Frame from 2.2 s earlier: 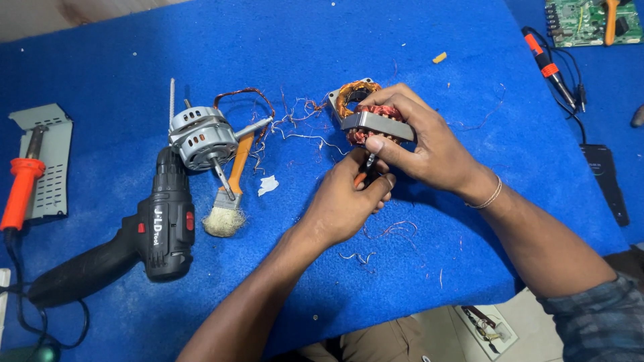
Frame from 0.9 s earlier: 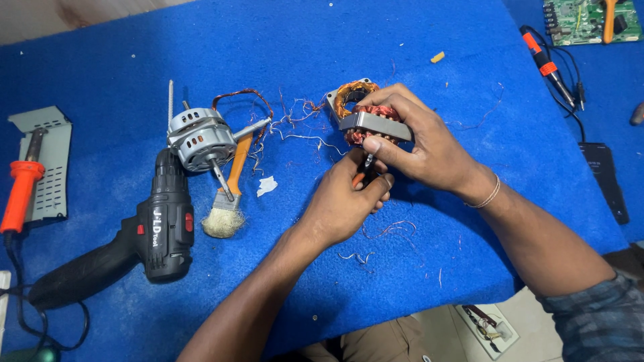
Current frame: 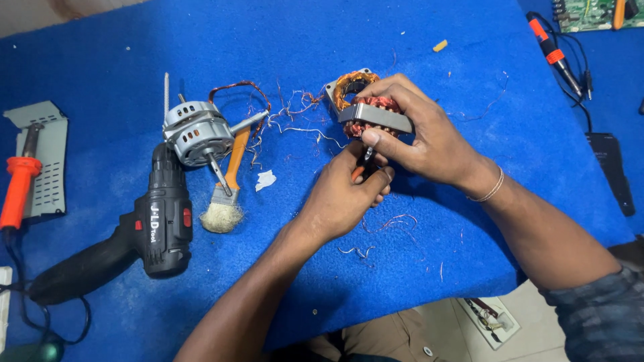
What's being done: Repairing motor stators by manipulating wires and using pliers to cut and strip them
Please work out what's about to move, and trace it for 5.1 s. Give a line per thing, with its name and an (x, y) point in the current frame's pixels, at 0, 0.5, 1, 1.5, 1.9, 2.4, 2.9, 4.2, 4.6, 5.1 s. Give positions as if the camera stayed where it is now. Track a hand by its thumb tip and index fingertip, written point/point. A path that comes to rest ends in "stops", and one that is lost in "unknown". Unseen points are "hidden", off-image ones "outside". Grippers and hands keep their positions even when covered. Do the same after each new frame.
right hand: (360, 132)/(374, 120) (365, 134)/(360, 105) stops

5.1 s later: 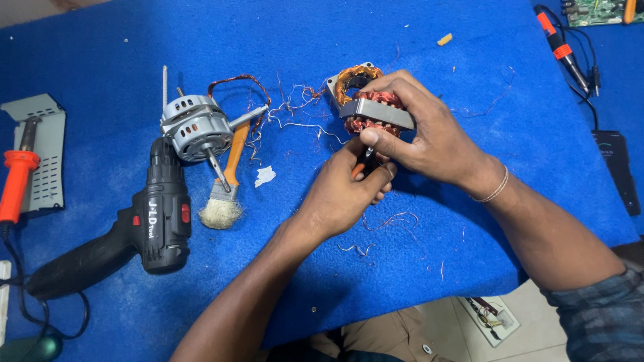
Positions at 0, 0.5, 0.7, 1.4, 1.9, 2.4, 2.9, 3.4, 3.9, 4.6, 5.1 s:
small cutting pliers with thin orange handles: (363, 163) (363, 163) (363, 163) (363, 163) (363, 163) (363, 163) (362, 163) (361, 165) (360, 166) (361, 164) (359, 176)
left hand: (391, 166)/(387, 159) (391, 167)/(387, 159) (391, 167)/(388, 159) (391, 166)/(385, 160) (391, 166)/(386, 162) (391, 166)/(386, 159) (391, 167)/(389, 152) (393, 165)/(389, 152) (393, 165)/(390, 155) (389, 168)/(391, 153) (390, 168)/(386, 174)
right hand: (363, 135)/(362, 99) (363, 135)/(363, 100) (362, 134)/(361, 100) (361, 134)/(363, 103) (362, 135)/(362, 101) (362, 135)/(364, 103) (362, 134)/(365, 103) (364, 133)/(369, 109) (364, 135)/(369, 109) (364, 136)/(369, 106) (363, 139)/(368, 115)

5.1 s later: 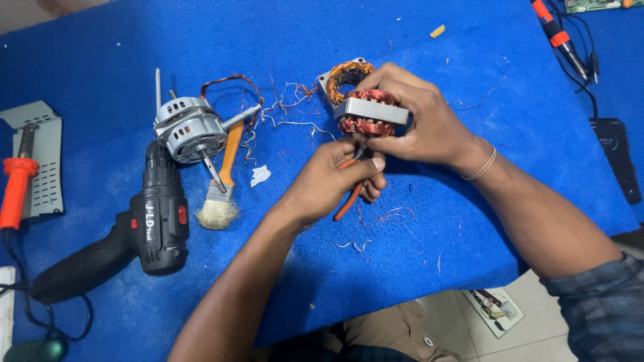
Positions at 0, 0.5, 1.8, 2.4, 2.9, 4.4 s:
motor stator with red copper windings: (370, 112) (371, 115) (384, 112) (374, 114) (387, 101) (412, 35)
small cutting pliers with thin orange handles: (353, 171) (358, 179) (353, 169) (361, 168) (340, 156) (345, 150)
left hand: (383, 162)/(380, 168) (381, 171)/(386, 177) (362, 147)/(401, 156) (380, 152)/(397, 167) (356, 146)/(356, 185) (364, 154)/(364, 159)
right hand: (355, 134)/(360, 110) (355, 142)/(366, 123) (388, 114)/(361, 101) (384, 135)/(352, 92) (397, 100)/(368, 87) (439, 16)/(415, 30)

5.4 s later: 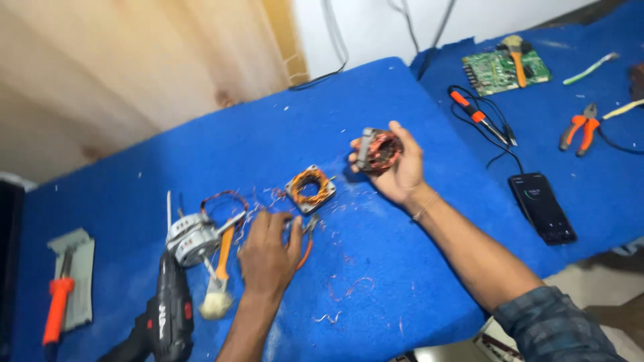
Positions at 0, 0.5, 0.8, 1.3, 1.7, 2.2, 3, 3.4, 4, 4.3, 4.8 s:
motor stator with red copper windings: (378, 151) (391, 136) (383, 142) (373, 148) (348, 162) (340, 167) (334, 167) (327, 179) (315, 193) (308, 199) (327, 266)
left hand: (299, 219)/(292, 224) (373, 202)/(371, 186) (371, 209)/(361, 209) (263, 178)/(264, 189) (251, 177)/(264, 190) (276, 198)/(267, 200) (301, 197)/(297, 201) (312, 201)/(319, 194) (316, 194)/(316, 193) (326, 219)/(306, 207) (323, 303)/(312, 271)
right hand: (392, 123)/(364, 132) (404, 113)/(380, 120) (398, 119)/(373, 127) (385, 123)/(360, 133) (361, 137)/(337, 145) (351, 146)/(331, 151) (339, 163)/(341, 157) (324, 196)/(337, 179) (311, 222)/(320, 203) (315, 231)/(325, 211) (333, 291)/(346, 285)

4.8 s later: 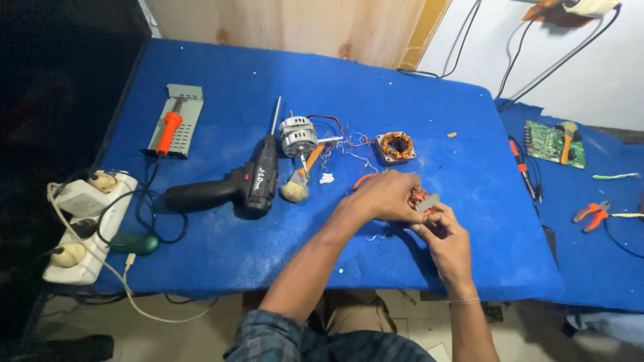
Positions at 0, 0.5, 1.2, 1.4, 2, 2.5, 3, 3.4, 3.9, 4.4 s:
motor stator with red copper windings: (424, 203) (386, 211) (381, 205) (383, 209) (386, 214) (385, 210) (382, 206) (381, 218) (383, 216) (387, 213)
left hand: (425, 221)/(413, 201) (380, 229)/(378, 209) (381, 222)/(375, 203) (381, 227)/(374, 207) (379, 236)/(375, 214) (377, 231)/(371, 211) (377, 227)/(364, 214) (380, 234)/(372, 214) (385, 211)/(370, 213) (383, 206)/(377, 210)
right hand: (414, 227)/(425, 226) (374, 233)/(382, 224) (403, 241)/(403, 241) (414, 247)/(410, 250) (399, 260)/(390, 269) (404, 242)/(395, 254) (407, 215)/(394, 223) (389, 172)/(386, 180) (382, 154)/(378, 160) (391, 187)/(386, 187)

